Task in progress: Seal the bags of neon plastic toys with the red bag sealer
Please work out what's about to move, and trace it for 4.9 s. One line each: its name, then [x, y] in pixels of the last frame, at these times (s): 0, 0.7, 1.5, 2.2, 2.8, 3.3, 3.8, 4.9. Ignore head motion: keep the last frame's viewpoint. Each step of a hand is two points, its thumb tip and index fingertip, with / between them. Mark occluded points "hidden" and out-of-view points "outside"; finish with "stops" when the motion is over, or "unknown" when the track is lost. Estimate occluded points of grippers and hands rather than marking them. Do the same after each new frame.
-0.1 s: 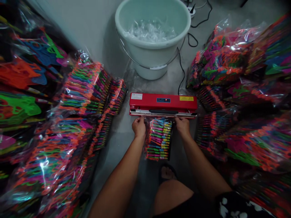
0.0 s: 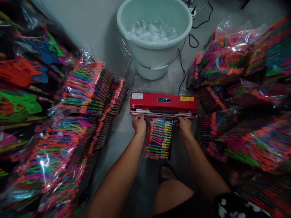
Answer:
clear plastic offcut strip: hidden hidden hidden hidden hidden hidden [157, 103] [156, 35]
left hand: [143, 114]/[144, 116] [138, 114]/[139, 113] [141, 109]/[142, 109] [142, 110]/[142, 110] [147, 109]/[145, 110] [148, 109]/[148, 108] [158, 100]/[159, 104] [161, 32]/[155, 37]
right hand: [177, 116]/[177, 119] [163, 112]/[166, 114] [163, 111]/[166, 114] [163, 111]/[166, 114] [164, 110]/[166, 114] [164, 111]/[166, 113] [164, 111]/[166, 114] [167, 146]/[162, 144]

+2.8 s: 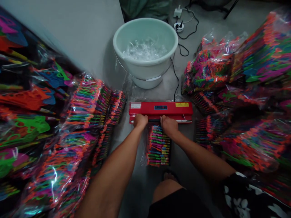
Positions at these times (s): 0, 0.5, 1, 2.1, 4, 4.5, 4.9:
clear bag of neon plastic toys: [158, 145] [158, 145] [158, 145] [156, 149] outside outside outside
clear plastic offcut strip: hidden hidden [154, 111] [147, 55] hidden hidden hidden
left hand: [145, 117]/[144, 118] [147, 117]/[147, 116] [155, 109]/[157, 112] [151, 53]/[147, 56] unknown
right hand: [161, 118]/[164, 120] [161, 118]/[164, 120] [162, 118]/[164, 120] [168, 152]/[163, 151] outside outside outside

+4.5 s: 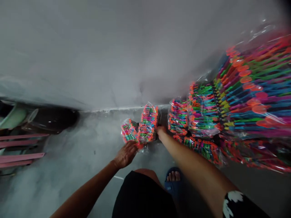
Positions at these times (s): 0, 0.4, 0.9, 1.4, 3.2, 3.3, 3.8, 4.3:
clear bag of neon plastic toys: [148, 124] [155, 117] [158, 113] [158, 113] hidden hidden hidden hidden
clear bag of neon plastic toys: [129, 130] [131, 123] [139, 191] hidden hidden hidden hidden hidden
left hand: [136, 152]/[141, 151] [148, 145]/[151, 143] [111, 141]/[118, 138] unknown
right hand: [155, 126]/[153, 125] [159, 116]/[156, 118] [147, 166]/[141, 142] outside unknown

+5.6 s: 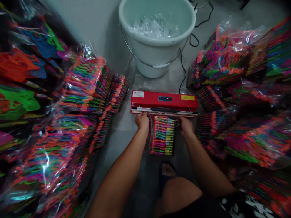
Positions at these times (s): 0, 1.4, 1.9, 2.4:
right hand: [178, 115]/[179, 119] [165, 109]/[167, 113] stops

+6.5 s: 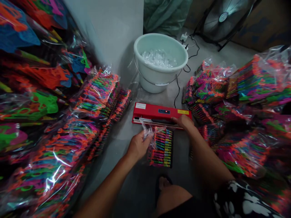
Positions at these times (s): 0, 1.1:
clear plastic offcut strip: [146, 130] [147, 121]
left hand: [152, 134]/[152, 138] [154, 126]/[152, 120]
right hand: [173, 118]/[178, 121] [185, 100]/[186, 102]

